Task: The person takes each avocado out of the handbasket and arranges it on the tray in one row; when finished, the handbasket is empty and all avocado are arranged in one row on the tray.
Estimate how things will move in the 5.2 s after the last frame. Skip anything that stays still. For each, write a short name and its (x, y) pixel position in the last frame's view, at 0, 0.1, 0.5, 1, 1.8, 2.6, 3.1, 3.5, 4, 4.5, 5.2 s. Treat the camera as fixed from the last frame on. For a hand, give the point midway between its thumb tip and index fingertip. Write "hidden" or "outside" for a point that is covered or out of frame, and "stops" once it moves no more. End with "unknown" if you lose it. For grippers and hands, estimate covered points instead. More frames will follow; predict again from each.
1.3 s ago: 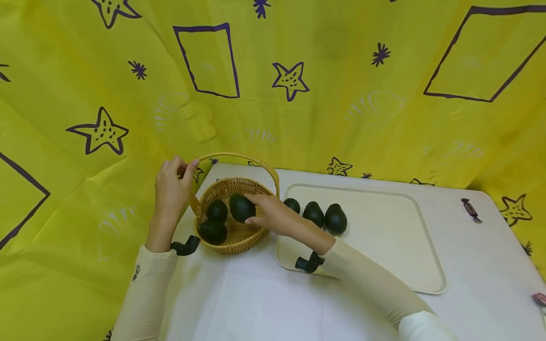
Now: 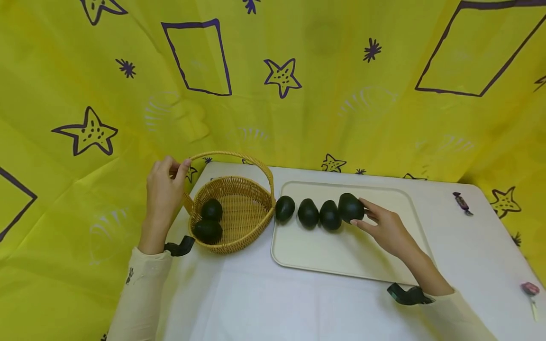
dark green avocado: (351, 208) (354, 210) (355, 216) (352, 219) stops
right hand: (360, 210) (363, 211) (364, 216) (360, 220) (360, 220) (347, 208) (289, 217) (235, 219) (218, 208) (218, 200) (213, 207)

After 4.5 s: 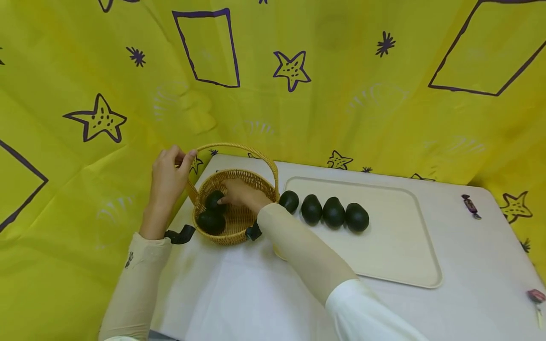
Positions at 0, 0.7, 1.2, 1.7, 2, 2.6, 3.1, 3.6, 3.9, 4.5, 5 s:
dark green avocado: (215, 201) (214, 200) (214, 201) (213, 198) (214, 198) (214, 198) (217, 197) (222, 191) (225, 191) (257, 203) (340, 204)
right hand: (223, 193) (218, 199) (218, 198) (221, 195) (219, 198) (220, 198) (221, 198) (227, 189) (230, 189) (265, 203) (351, 206)

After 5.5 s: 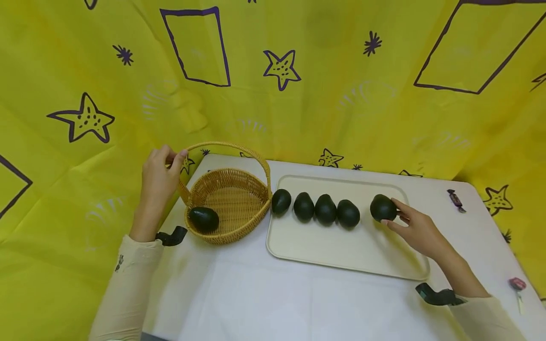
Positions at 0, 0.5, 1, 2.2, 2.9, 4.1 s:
dark green avocado: (383, 208) (374, 212) (370, 214) stops
right hand: (392, 209) (382, 213) (379, 215) (328, 205) (230, 211) (207, 214)

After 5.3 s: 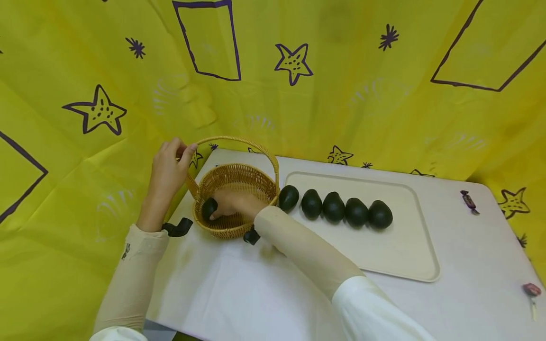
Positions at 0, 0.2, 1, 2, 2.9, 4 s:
dark green avocado: (210, 209) (210, 209) (212, 209) (232, 197) (344, 195) (408, 220)
right hand: (215, 213) (216, 212) (217, 212) (235, 195) (354, 198) (416, 219)

